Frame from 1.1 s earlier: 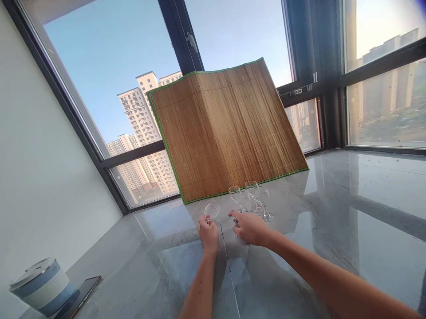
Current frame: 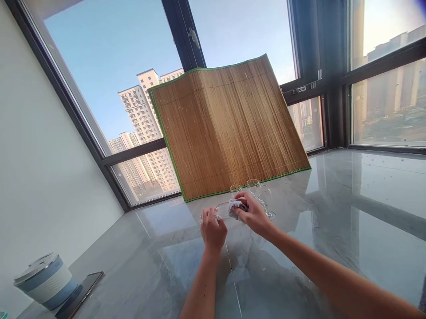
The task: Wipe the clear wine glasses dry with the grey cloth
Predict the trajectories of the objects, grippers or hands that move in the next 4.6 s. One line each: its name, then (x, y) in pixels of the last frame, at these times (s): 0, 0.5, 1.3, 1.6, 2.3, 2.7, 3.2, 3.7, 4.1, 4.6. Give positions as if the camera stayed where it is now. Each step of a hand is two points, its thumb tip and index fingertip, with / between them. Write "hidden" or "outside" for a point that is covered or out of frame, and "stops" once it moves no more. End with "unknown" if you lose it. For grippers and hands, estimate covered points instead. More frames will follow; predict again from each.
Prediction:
grey cloth: (236, 207) (235, 212) (228, 216) (227, 217) (230, 218) (230, 218) (232, 216) (232, 215) (252, 184) (290, 182)
left hand: (216, 218)/(219, 213) (211, 219)/(215, 211) (213, 219)/(217, 214) (214, 220)/(217, 215) (213, 219)/(217, 214) (213, 222)/(217, 215) (216, 223)/(219, 217) (220, 222)/(222, 218) (229, 221)/(224, 217) (235, 222)/(230, 213)
right hand: (233, 207)/(235, 200) (233, 214)/(231, 205) (229, 218)/(222, 205) (229, 217)/(224, 200) (231, 213)/(226, 197) (230, 216)/(225, 201) (231, 211)/(227, 202) (231, 209)/(229, 201) (256, 181)/(255, 174) (291, 182)/(294, 175)

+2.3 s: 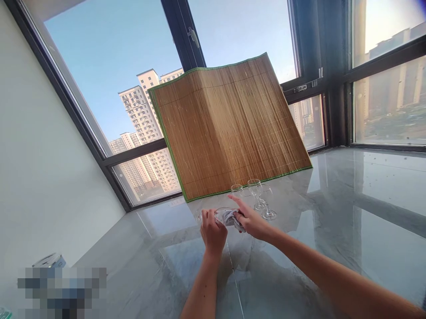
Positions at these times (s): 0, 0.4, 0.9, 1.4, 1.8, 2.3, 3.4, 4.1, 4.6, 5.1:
grey cloth: (230, 218) (230, 218) (232, 216) (233, 215) (253, 184) (291, 181) (286, 185) stops
clear wine glass: (222, 216) (222, 216) (222, 215) (223, 215) (219, 212) (224, 210) (199, 212) stops
left hand: (214, 219)/(218, 214) (214, 221)/(218, 215) (216, 223)/(220, 217) (221, 222)/(223, 218) (230, 221)/(225, 217) (236, 221)/(231, 212) (209, 212)/(207, 214) (213, 214)/(207, 214) (256, 212)/(249, 207) (250, 213)/(246, 206)
right hand: (232, 213)/(227, 197) (231, 215)/(225, 201) (231, 211)/(228, 202) (232, 209)/(229, 201) (257, 181)/(256, 173) (292, 182)/(294, 174) (287, 185)/(289, 178) stops

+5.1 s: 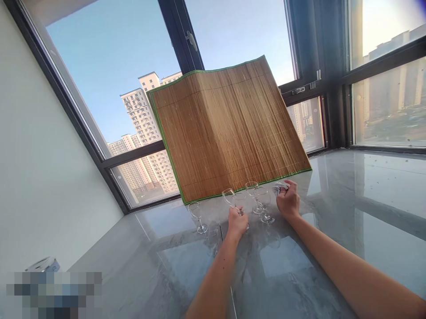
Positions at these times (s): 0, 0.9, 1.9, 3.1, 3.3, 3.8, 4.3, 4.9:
grey cloth: (282, 187) (277, 187) (275, 194) (281, 200) stops
clear wine glass: (232, 202) (197, 242) (197, 248) stops
clear wine glass: (255, 196) (255, 196) (255, 196) (251, 201) (247, 204) (235, 210) (229, 213) (219, 216)
left hand: (248, 217)/(244, 209) (202, 245)/(205, 233) (201, 254)/(208, 236) stops
right hand: (283, 189)/(285, 180) (280, 189)/(279, 182) (274, 180)/(272, 176) (251, 190)/(247, 190) (246, 192)/(243, 192) (226, 209)/(230, 199) (221, 215)/(224, 202) (210, 216)/(214, 205)

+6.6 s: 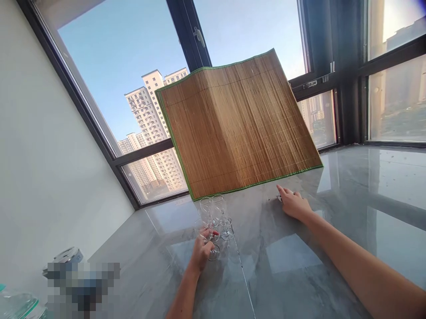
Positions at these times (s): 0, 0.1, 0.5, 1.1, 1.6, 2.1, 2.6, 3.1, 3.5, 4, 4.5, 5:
grey cloth: (283, 198) (280, 200) (271, 200) (272, 198) (272, 197) (271, 199) (264, 198) (258, 206) (263, 188) (268, 213) (267, 215) (260, 208)
clear wine glass: (208, 240) (208, 240) (207, 241) (208, 241) (207, 242) (207, 242) (224, 234) (240, 206) (252, 207) (260, 219) (259, 218) (253, 213)
left hand: (214, 246)/(219, 236) (213, 246)/(219, 236) (213, 246)/(218, 236) (216, 251)/(215, 237) (186, 247)/(190, 237) (201, 250)/(205, 242) (232, 244)/(234, 247) (240, 218)/(244, 220) (248, 223)/(250, 224) (251, 229)/(253, 231) (250, 229)/(252, 228) (246, 225)/(248, 228)
right hand: (284, 201)/(278, 186) (283, 202)/(275, 186) (276, 203)/(269, 186) (273, 199)/(271, 188) (276, 198)/(272, 187) (273, 198)/(274, 184) (264, 198)/(266, 182) (253, 204)/(252, 190) (259, 195)/(259, 182) (266, 214)/(257, 204) (261, 208)/(256, 197) (256, 208)/(251, 195)

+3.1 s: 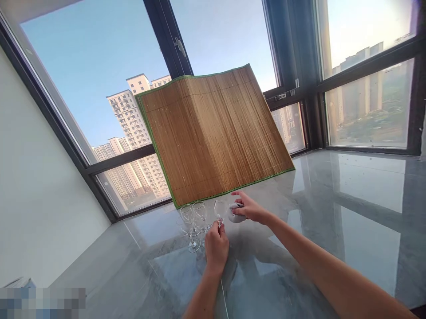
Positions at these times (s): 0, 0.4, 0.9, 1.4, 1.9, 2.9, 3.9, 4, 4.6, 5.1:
grey cloth: (236, 212) (240, 193) (246, 218) (245, 219) (237, 213) (230, 216) (239, 205) (242, 204) (252, 199) (257, 201)
clear wine glass: (220, 213) (231, 213) (238, 224) (237, 223) (231, 219) (214, 212) (231, 203) (235, 201) (247, 195) (245, 195)
left hand: (220, 225)/(224, 226) (227, 230)/(230, 230) (230, 235)/(232, 237) (229, 235)/(232, 234) (225, 232)/(228, 234) (220, 221)/(225, 227) (220, 231)/(223, 225) (210, 229)/(212, 224) (203, 222)/(191, 207) (205, 221)/(193, 206)
right hand: (231, 210)/(231, 196) (237, 200)/(237, 187) (244, 219)/(236, 209) (239, 213)/(235, 202) (234, 213)/(230, 200) (225, 214)/(226, 207) (233, 210)/(237, 199) (238, 208)/(241, 196) (250, 204)/(254, 191) (255, 208)/(261, 191)

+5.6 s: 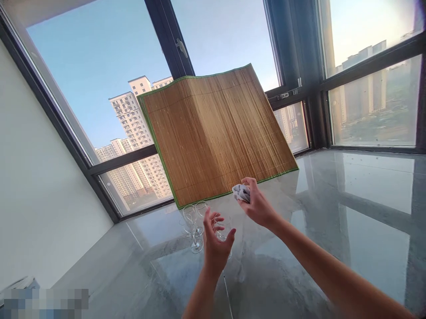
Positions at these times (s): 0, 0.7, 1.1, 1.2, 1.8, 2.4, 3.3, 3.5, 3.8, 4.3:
grey cloth: (242, 192) (233, 216) (229, 212) (227, 214) (234, 215) (234, 211) (238, 207) (235, 211) (231, 227) (229, 226)
clear wine glass: (219, 227) (222, 223) (219, 218) (222, 222) (226, 221) (228, 221) (226, 216) (219, 220) stops
left hand: (231, 227)/(209, 208) (228, 229)/(217, 215) (221, 229)/(214, 215) (223, 233)/(219, 218) (219, 231)/(220, 215) (218, 229)/(219, 212) (226, 227)/(220, 212) (224, 225)/(216, 214) unknown
right hand: (240, 199)/(241, 182) (234, 223)/(228, 206) (233, 222)/(222, 204) (237, 220)/(223, 204) (237, 221)/(228, 208) (233, 212)/(233, 193) (235, 203)/(237, 197) (233, 208)/(237, 195) (222, 232)/(224, 213) (222, 231)/(223, 217)

